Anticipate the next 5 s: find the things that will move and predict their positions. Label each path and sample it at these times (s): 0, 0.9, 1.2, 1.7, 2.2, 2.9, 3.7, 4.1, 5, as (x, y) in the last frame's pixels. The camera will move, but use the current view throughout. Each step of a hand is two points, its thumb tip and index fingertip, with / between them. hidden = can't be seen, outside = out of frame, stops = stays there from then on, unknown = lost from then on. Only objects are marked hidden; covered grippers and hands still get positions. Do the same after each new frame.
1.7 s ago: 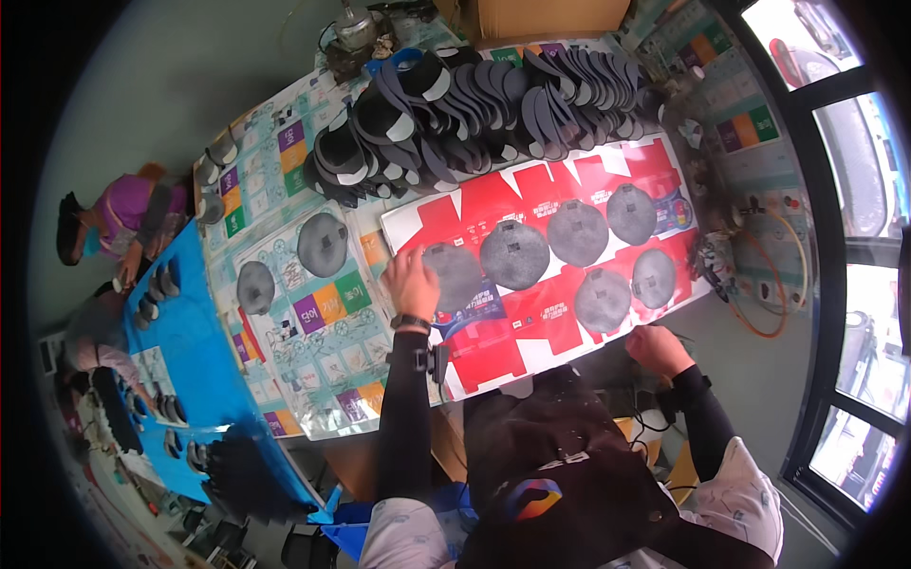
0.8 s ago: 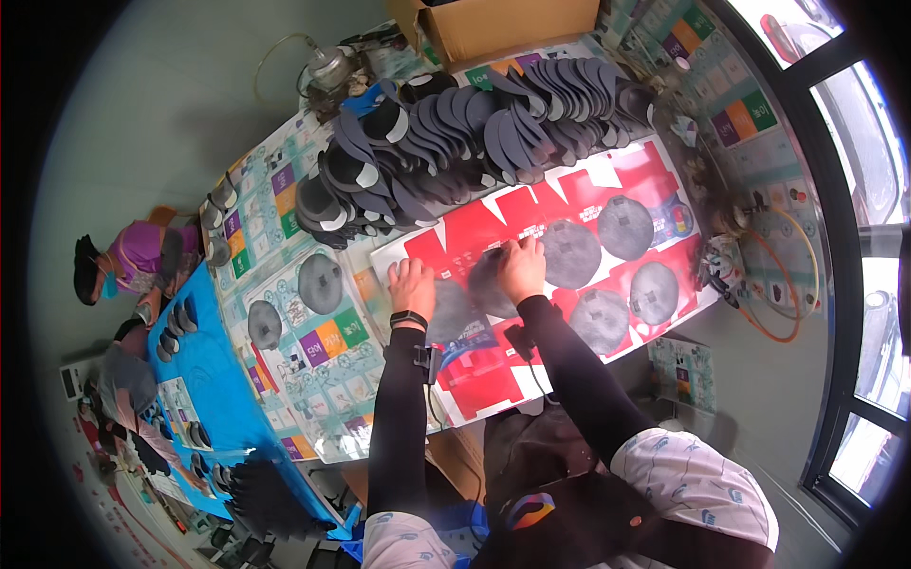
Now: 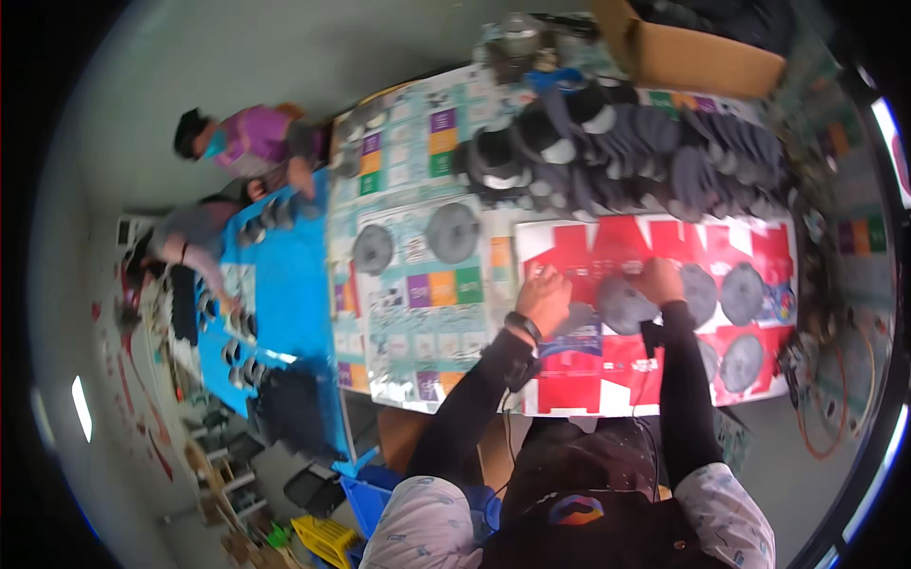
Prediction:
light gray round fabric pad: (567, 316) (388, 296) (385, 299) stops
light gray round fabric pad: (626, 303) (456, 285) stops
light gray round fabric pad: (705, 364) (705, 364) (705, 364) (705, 364) (705, 364) (698, 370) (698, 374) (702, 395) (367, 381)
light gray round fabric pad: (742, 361) (742, 361) (742, 361) (742, 361) (742, 361) (743, 361) (740, 356) (739, 374) (411, 248)
left hand: (563, 296)/(562, 291) (372, 314)/(368, 309) (368, 316)/(366, 311) (400, 324)/(388, 315) (676, 353)/(682, 335) (694, 339)/(693, 336) (691, 356)/(692, 345) (688, 389)/(685, 383) (373, 392)/(370, 391)
right hand: (632, 279)/(646, 278) (480, 285)/(484, 279) (487, 289)/(487, 272) (591, 366)/(589, 353) (759, 403)/(761, 397) (757, 354)/(758, 346) (710, 348)/(708, 344) (729, 361)/(728, 350) (424, 234)/(426, 222)

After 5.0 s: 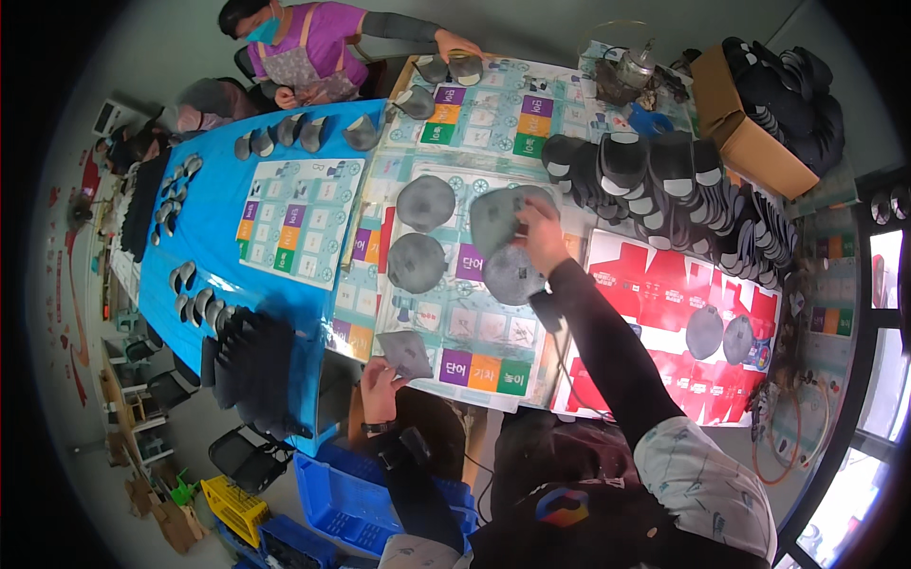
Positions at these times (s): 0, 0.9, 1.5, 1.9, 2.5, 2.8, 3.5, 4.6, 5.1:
light gray round fabric pad: (705, 333) (705, 333) (705, 333) (705, 333) (707, 334) (706, 334) (704, 335) (549, 411) (570, 423)
light gray round fabric pad: (406, 354) (404, 320) stops
light gray round fabric pad: (497, 220) (481, 209) stops
left hand: (393, 369)/(391, 367) (395, 350)/(388, 346) (374, 350)/(372, 344) (543, 333)/(538, 317) (690, 322)/(692, 302) (692, 324)/(694, 303) (696, 318)/(689, 314) (510, 433)/(510, 434) (535, 440)/(533, 434)
right hand: (520, 211)/(518, 200) (504, 229)/(518, 209) (751, 421)/(753, 416) (753, 390)/(755, 387) (740, 326)/(742, 323) (739, 325)/(741, 322) (731, 323)/(733, 326) (745, 358)/(750, 333) (742, 329)/(744, 329)

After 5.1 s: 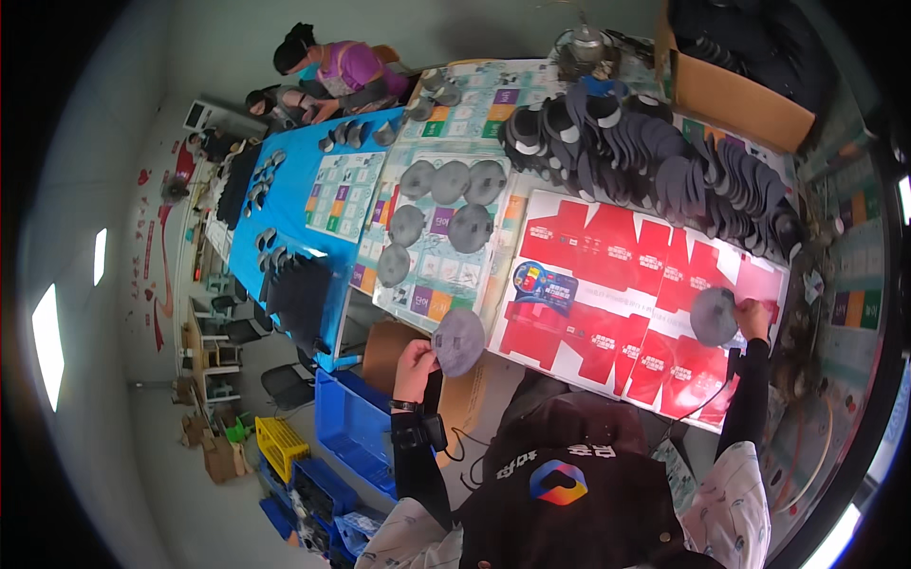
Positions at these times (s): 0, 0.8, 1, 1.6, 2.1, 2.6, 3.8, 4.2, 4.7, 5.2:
light gray round fabric pad: (458, 341) (455, 288) (466, 289) (449, 288) stops
light gray round fabric pad: (715, 316) (472, 226) (423, 230) (420, 262) stops
stack of dark gray fabric pads: hidden (391, 449) (391, 449) (391, 449) (391, 449) (391, 449) (402, 450) (398, 447) (382, 454) (366, 460)
left hand: (432, 352)/(432, 347) (443, 309)/(444, 301) (456, 313)/(452, 308) (441, 312)/(442, 309) (432, 330)/(429, 322) (429, 363)/(425, 359) (420, 447)/(407, 453) (415, 447)/(406, 447) (373, 459)/(370, 453) (365, 461)/(369, 444)
right hand: (737, 309)/(741, 310) (508, 224)/(507, 219) (448, 225)/(447, 222) (443, 256)/(441, 243) (441, 248)/(442, 244) (441, 250)/(441, 239) (437, 472)/(438, 468) (437, 474)/(439, 470) (431, 462)/(431, 459) (363, 464)/(366, 432)

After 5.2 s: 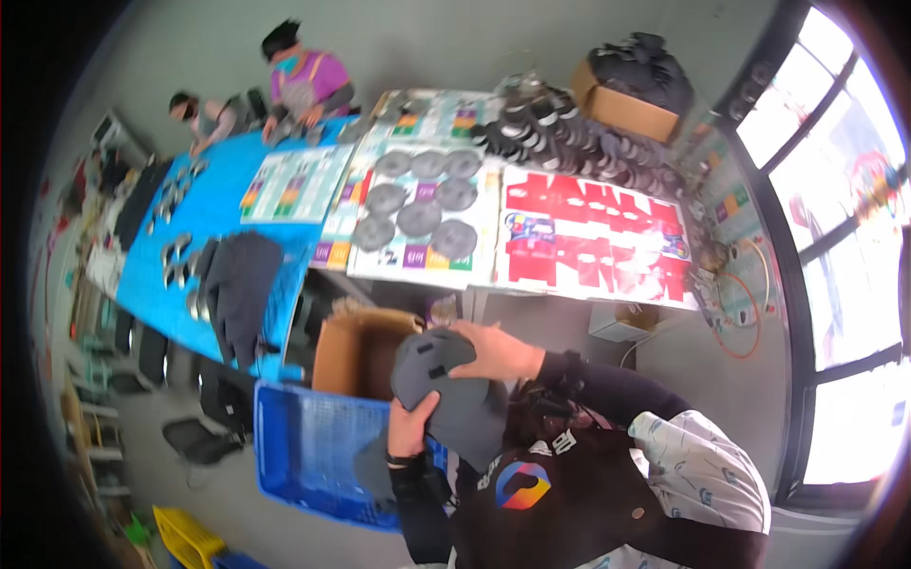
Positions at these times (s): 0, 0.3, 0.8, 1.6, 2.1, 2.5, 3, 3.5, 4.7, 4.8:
stack of dark gray fabric pads: (444, 384) (481, 356) (532, 296) (563, 265) (555, 269) (551, 265) (491, 296) (465, 306) stops
dark gray round fabric pad: hidden hidden hidden hidden hidden hidden (550, 207) (537, 201) (534, 257) (534, 254)
left hand: (435, 395)/(430, 375) (459, 358)/(458, 347) (507, 297)/(506, 295) (543, 264)/(536, 263) (536, 265)/(527, 261) (524, 260)/(520, 257) (477, 276)/(474, 274) (451, 288)/(448, 287) (458, 285)/(454, 283) (461, 283)/(457, 281)
right hand: (458, 373)/(454, 327) (503, 324)/(505, 299) (549, 264)/(552, 253) (581, 230)/(584, 224) (577, 239)/(577, 231) (573, 231)/(567, 219) (572, 203)/(574, 203) (555, 198)/(558, 199) (543, 260)/(542, 254) (545, 259)/(549, 251)

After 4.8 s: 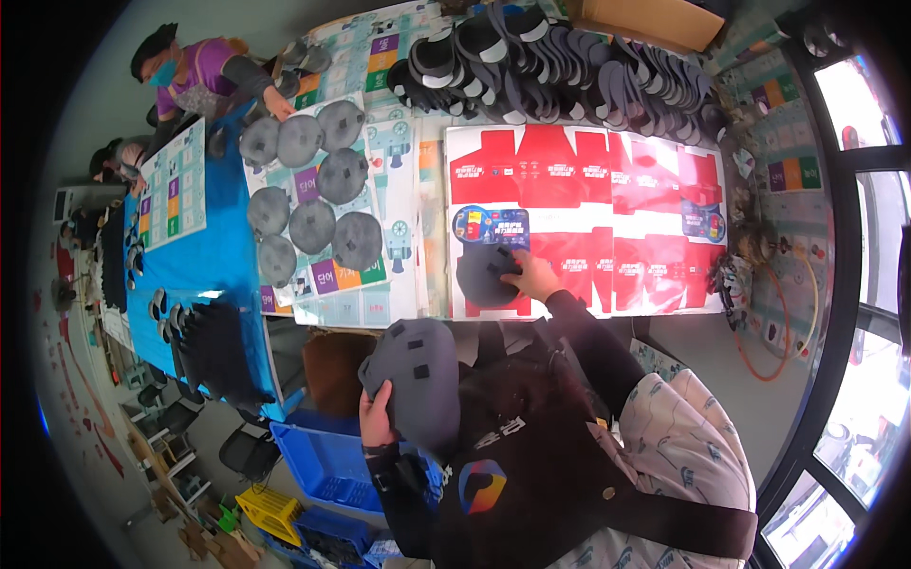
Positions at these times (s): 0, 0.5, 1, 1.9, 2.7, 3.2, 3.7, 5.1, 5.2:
stack of dark gray fabric pads: (413, 378) (478, 341) (510, 342) (425, 382) (428, 390) (399, 388) (374, 392) (496, 368) (503, 335)
dark gray round fabric pad: hidden hidden hidden (570, 279) (550, 273) (558, 275) stops
dark gray round fabric pad: hidden hidden hidden hidden hidden hidden hidden (641, 290) (636, 269)
teal printed card sheet with colored squares: (172, 189) (172, 189) (172, 189) (172, 189) (172, 189) (384, 234) (358, 242) (361, 216) (361, 216)
left hand: (388, 383)/(387, 369) (440, 337)/(443, 323) (481, 343)/(477, 323) (400, 392)/(397, 373) (401, 400)/(398, 384) (372, 397)/(370, 382) (350, 405)/(350, 392) (468, 356)/(475, 343) (482, 328)/(490, 318)
right hand: (505, 277)/(512, 258) (518, 320)/(528, 304) (556, 318)/(562, 315) (601, 275)/(596, 270) (576, 267)/(573, 266) (476, 255)/(490, 238) (460, 230)/(464, 238) (656, 278)/(653, 269) (653, 262)/(651, 257)

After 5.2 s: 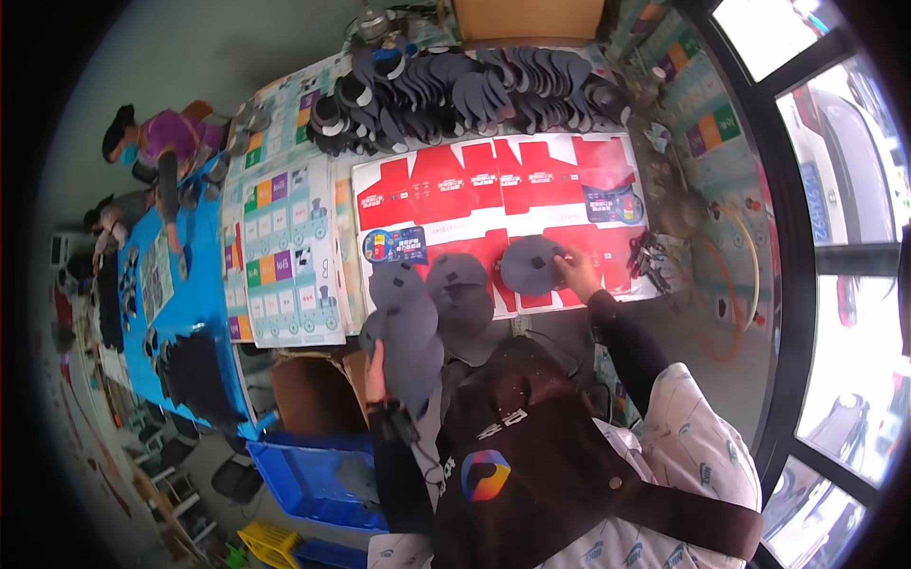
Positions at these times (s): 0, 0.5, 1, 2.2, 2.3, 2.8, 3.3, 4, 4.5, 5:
stack of dark gray fabric pads: (404, 346) (401, 367) (389, 392) (396, 390) (396, 392) (402, 390) (404, 383) (337, 374) (341, 350) (388, 311)
dark gray round fabric pad: (532, 266) (520, 279) (516, 277) (516, 277) (516, 277) (516, 277) (516, 277) (516, 277) (517, 276) (515, 269)
dark gray round fabric pad: hidden hidden hidden (568, 251) (567, 251) (570, 268) (582, 271) stops
left hand: (381, 340)/(393, 332) (373, 360)/(375, 349) (364, 392)/(367, 382) (368, 388)/(370, 376) (368, 391)/(371, 378) (373, 387)/(376, 374) (373, 377)/(375, 365) (310, 363)/(319, 356) (316, 335)/(323, 328) (360, 288)/(367, 283)
right hand: (554, 256)/(554, 253) (542, 262)/(544, 260) (528, 269)/(538, 256) (577, 271)/(576, 266) (575, 275)/(575, 270) (578, 292)/(579, 288) (575, 286)/(579, 268) (417, 268)/(403, 272) (550, 259)/(536, 249) (532, 236)/(520, 237)

